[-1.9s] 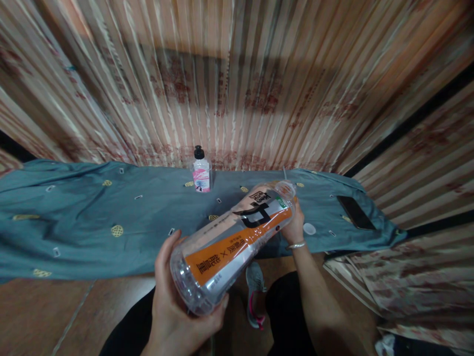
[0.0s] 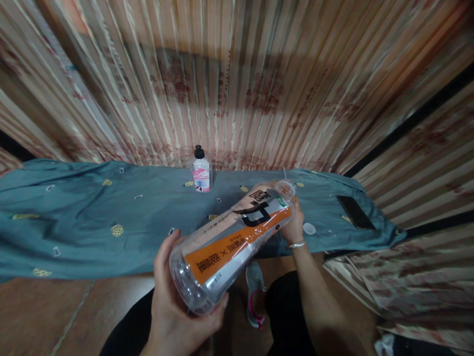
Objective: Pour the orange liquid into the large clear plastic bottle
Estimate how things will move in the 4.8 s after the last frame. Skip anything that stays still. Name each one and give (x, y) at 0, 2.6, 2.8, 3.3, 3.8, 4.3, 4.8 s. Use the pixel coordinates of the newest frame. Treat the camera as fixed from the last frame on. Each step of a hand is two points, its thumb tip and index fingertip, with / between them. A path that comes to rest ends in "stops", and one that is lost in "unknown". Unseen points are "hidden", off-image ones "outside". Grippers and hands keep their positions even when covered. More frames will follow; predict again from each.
large clear plastic bottle with orange and silver label: (231, 244) (231, 244) (231, 244) (231, 244) (232, 243) (230, 238) (228, 231)
left hand: (218, 279)/(177, 231) (219, 279)/(176, 231) (219, 281)/(178, 233) (219, 279)/(183, 231) (217, 279)/(183, 238) (217, 276)/(183, 236) (217, 269)/(181, 233)
right hand: (273, 205)/(281, 196) (271, 206)/(278, 195) (272, 206)/(280, 195) (273, 206)/(280, 197) (273, 205)/(287, 189) (272, 201)/(278, 192) (270, 191)/(275, 184)

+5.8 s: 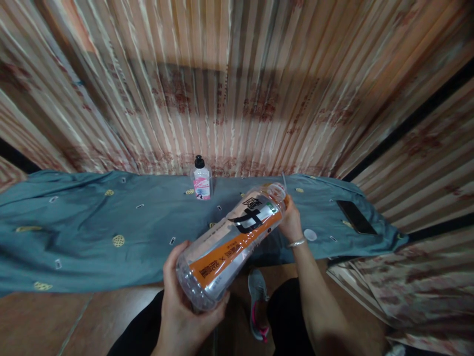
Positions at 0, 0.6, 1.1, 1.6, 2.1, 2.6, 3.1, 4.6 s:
large clear plastic bottle with orange and silver label: (232, 245) (230, 249) (229, 248) (222, 244) (216, 242) (218, 239) (218, 225) (218, 234)
left hand: (224, 283)/(187, 246) (222, 281)/(186, 247) (222, 282)/(185, 247) (213, 274)/(175, 241) (203, 272)/(158, 233) (200, 265)/(157, 231) (191, 248)/(163, 218) (195, 251)/(168, 222)

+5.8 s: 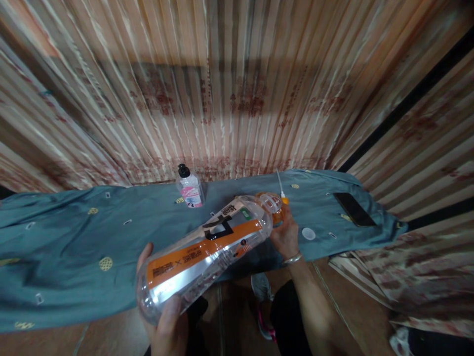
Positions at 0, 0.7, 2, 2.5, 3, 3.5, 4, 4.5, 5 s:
left hand: (177, 283)/(147, 249) (176, 292)/(146, 250) (176, 289)/(146, 249) (176, 291)/(145, 249) (173, 291)/(145, 249) (172, 292)/(141, 252) (175, 286)/(157, 257) (169, 287)/(155, 262) (174, 288)/(155, 254)

